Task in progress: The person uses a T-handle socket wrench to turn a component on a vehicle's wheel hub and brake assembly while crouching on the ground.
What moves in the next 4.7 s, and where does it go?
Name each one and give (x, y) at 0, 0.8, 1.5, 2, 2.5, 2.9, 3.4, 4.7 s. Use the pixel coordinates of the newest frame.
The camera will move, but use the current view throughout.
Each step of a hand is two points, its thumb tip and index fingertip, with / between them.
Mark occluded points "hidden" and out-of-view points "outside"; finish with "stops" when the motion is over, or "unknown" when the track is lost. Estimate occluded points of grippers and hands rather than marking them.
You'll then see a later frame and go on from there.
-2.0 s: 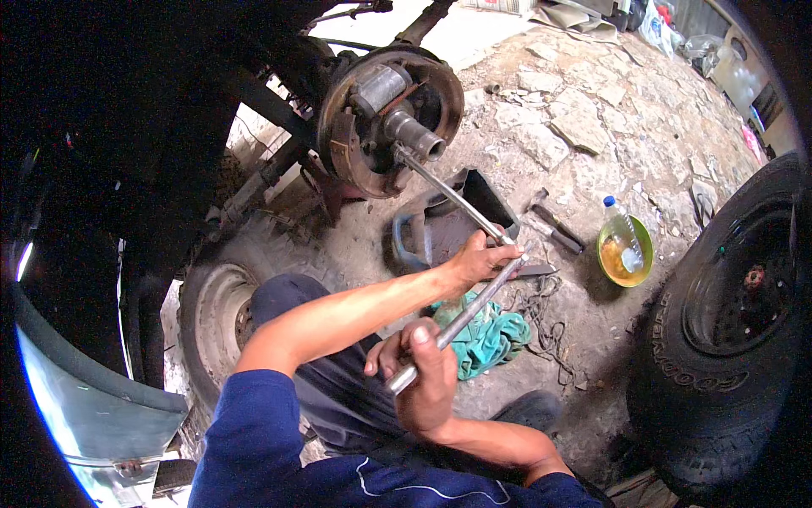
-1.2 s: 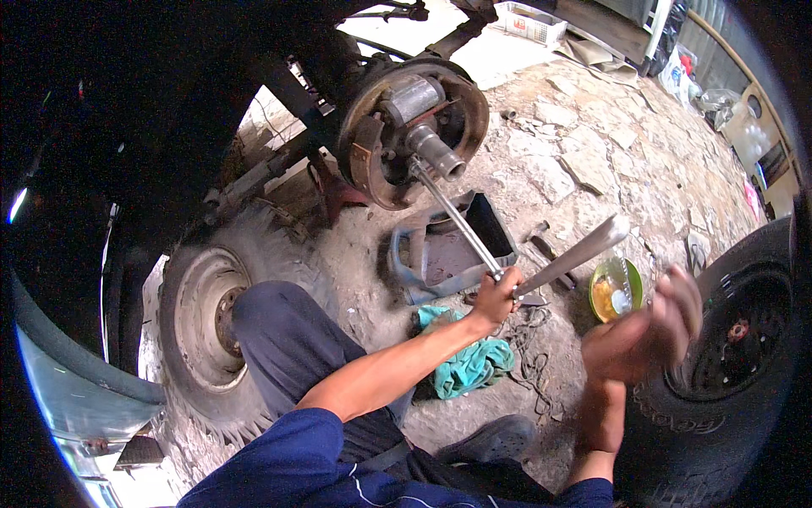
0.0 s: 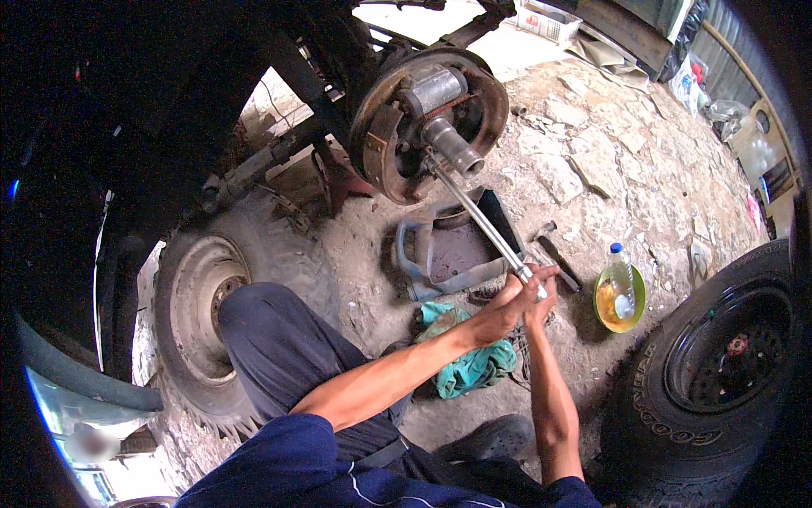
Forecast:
left hand: (528, 281)/(539, 270) (554, 275)/(571, 273) (546, 270)/(566, 271) (542, 263)/(552, 285) (545, 287)/(534, 307) (546, 284)/(535, 309) (529, 297)/(529, 283) (542, 274)/(549, 292)
right hand: (539, 275)/(539, 269) (396, 396)/(434, 358) (456, 386)/(550, 320) (593, 247)/(639, 236) (632, 210)/(645, 161) (590, 249)/(598, 226) (512, 297)/(518, 293) (414, 419)/(452, 361)

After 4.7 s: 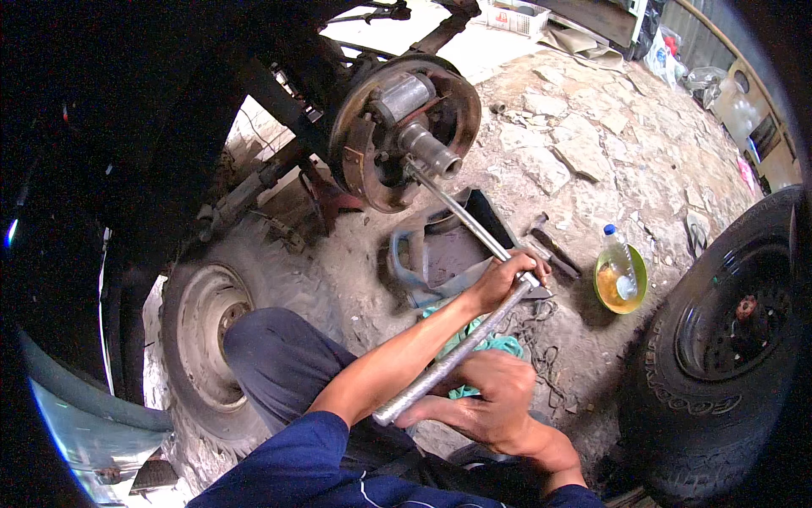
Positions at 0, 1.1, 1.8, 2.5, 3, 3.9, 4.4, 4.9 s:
left hand: (530, 263)/(540, 280) (520, 258)/(517, 281) (514, 294)/(482, 275) (543, 287)/(524, 276) (542, 279)/(547, 261) (533, 289)/(521, 292) (534, 290)/(527, 286) (536, 292)/(521, 274)
right hand: (416, 419)/(446, 358) (641, 133)/(649, 119) (563, 245)/(566, 224) (480, 310)/(482, 307) (414, 367)/(409, 360) (384, 415)/(393, 383) (343, 388)/(399, 377) (648, 137)/(651, 132)

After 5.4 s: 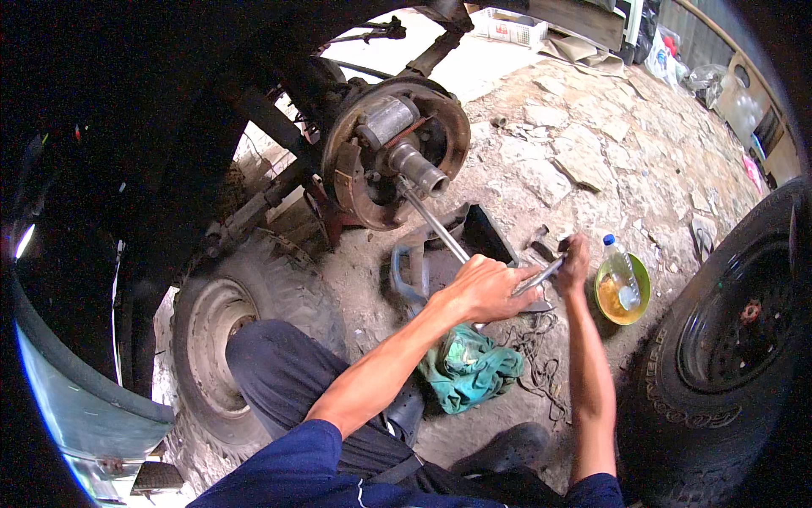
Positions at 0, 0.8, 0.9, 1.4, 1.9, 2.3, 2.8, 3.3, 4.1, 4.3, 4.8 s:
steel T-handle socket wrench: (487, 279) (500, 280) (499, 276) (486, 269) (471, 278) (481, 279) (484, 281) (485, 281) (500, 277) (500, 274) (492, 274)
left hand: (538, 293)/(527, 279) (524, 264)/(516, 260) (520, 270)/(508, 268) (512, 312)/(526, 287) (516, 304)/(511, 302) (520, 304)/(512, 298) (522, 310)/(491, 302) (529, 295)/(491, 297) (511, 263)/(498, 264) (502, 274)/(503, 269) (528, 307)/(506, 278)
right hand: (575, 240)/(564, 250) (454, 367)/(427, 365) (425, 376)/(420, 369) (341, 450)/(400, 376) (354, 442)/(364, 403) (314, 421)/(326, 408) (620, 107)/(615, 95) (582, 229)/(570, 251) (431, 373)/(410, 370) (371, 405)/(384, 384) (341, 434)/(357, 382)

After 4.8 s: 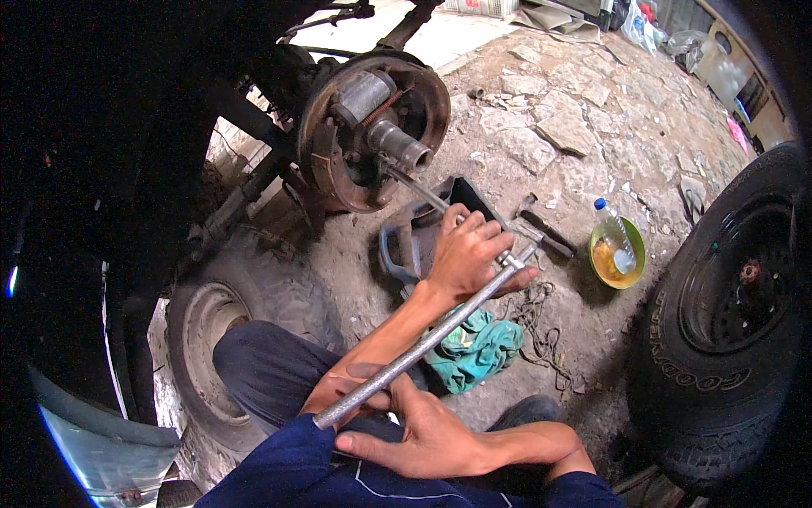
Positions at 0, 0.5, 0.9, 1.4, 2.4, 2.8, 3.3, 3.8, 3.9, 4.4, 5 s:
steel T-handle socket wrench: (492, 248) (488, 253) (497, 251) (474, 248) (488, 248) (478, 248) (475, 254) (465, 247) (462, 240) (500, 234) (495, 245)
left hand: (530, 279)/(505, 250) (515, 275)/(496, 260) (515, 277)/(494, 263) (520, 271)/(491, 268) (521, 235)/(495, 250) (496, 268)/(502, 255) (524, 264)/(500, 262) (518, 266)/(491, 262) (523, 259)/(493, 255) (540, 231)/(507, 246) (534, 224)/(505, 242)
right hand: (351, 434)/(361, 375) (320, 426)/(322, 407) (308, 313)/(350, 319) (607, 112)/(605, 115) (458, 343)/(419, 353) (370, 391)/(353, 367) (504, 251)/(387, 157) (413, 278)/(424, 254) (449, 223)/(472, 202) (607, 155)/(580, 163) (497, 323)/(467, 331)

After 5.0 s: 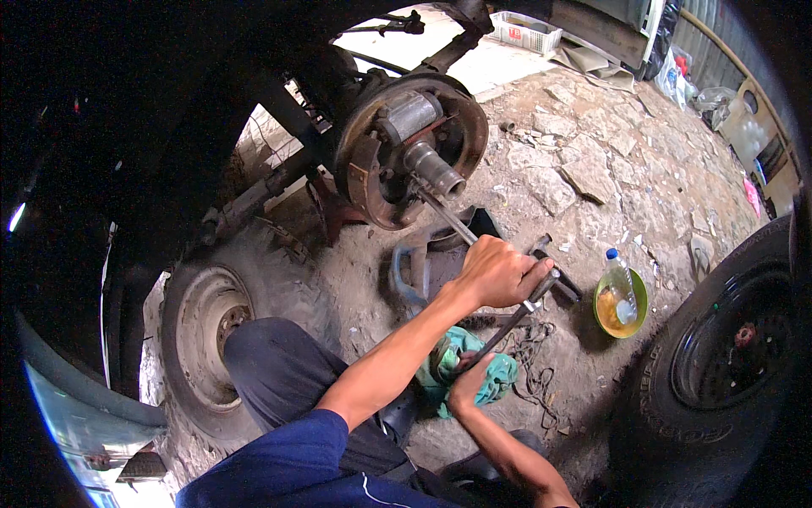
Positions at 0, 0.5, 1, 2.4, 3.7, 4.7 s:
steel T-handle socket wrench: (507, 279) (503, 269) (494, 361) (472, 307) (511, 276) (501, 287)
left hand: (551, 266)/(519, 279) (541, 259)/(517, 271) (528, 359)/(504, 361) (507, 317)/(480, 309) (519, 288)/(505, 263) (444, 381)/(444, 391)
right hand: (495, 355)/(465, 359) (368, 389)/(349, 399) outside (466, 352)/(496, 285) (517, 287)/(514, 286) (501, 329)/(517, 298)

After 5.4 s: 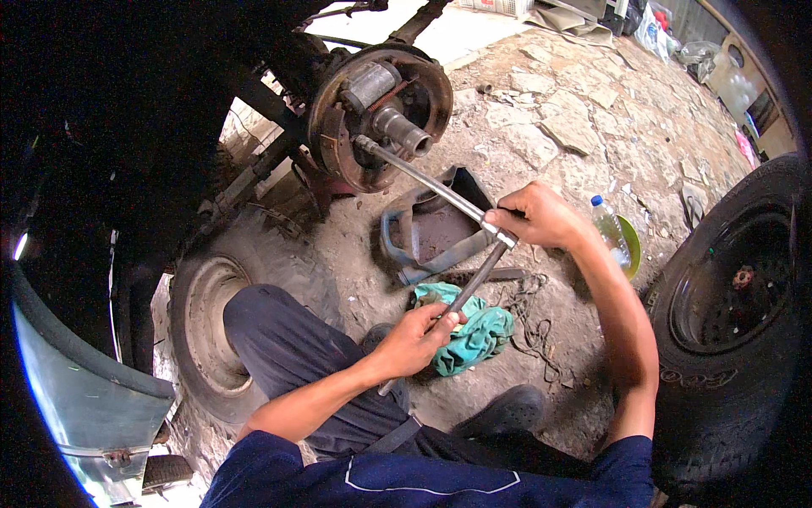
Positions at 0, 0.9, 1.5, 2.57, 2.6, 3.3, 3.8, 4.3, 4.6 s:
steel T-handle socket wrench: (485, 222) (484, 233) (482, 238) (472, 253) (471, 249) (471, 237) (473, 244) (464, 241) (470, 244)
left hand: (456, 320)/(462, 327) (465, 298)/(475, 307) (492, 260)/(491, 283) (489, 269)/(479, 273) (488, 268)/(480, 270) (492, 245)/(494, 249) (486, 243)/(487, 258) (475, 255)/(475, 257) (454, 296)/(431, 248)
right hand: (494, 225)/(514, 225) (509, 265)/(508, 240) (512, 266)/(530, 222) (504, 274)/(448, 298) (507, 273)/(445, 290) (477, 291)/(508, 229) (471, 288)/(508, 248) (471, 290)/(505, 250) (463, 288)/(504, 249)

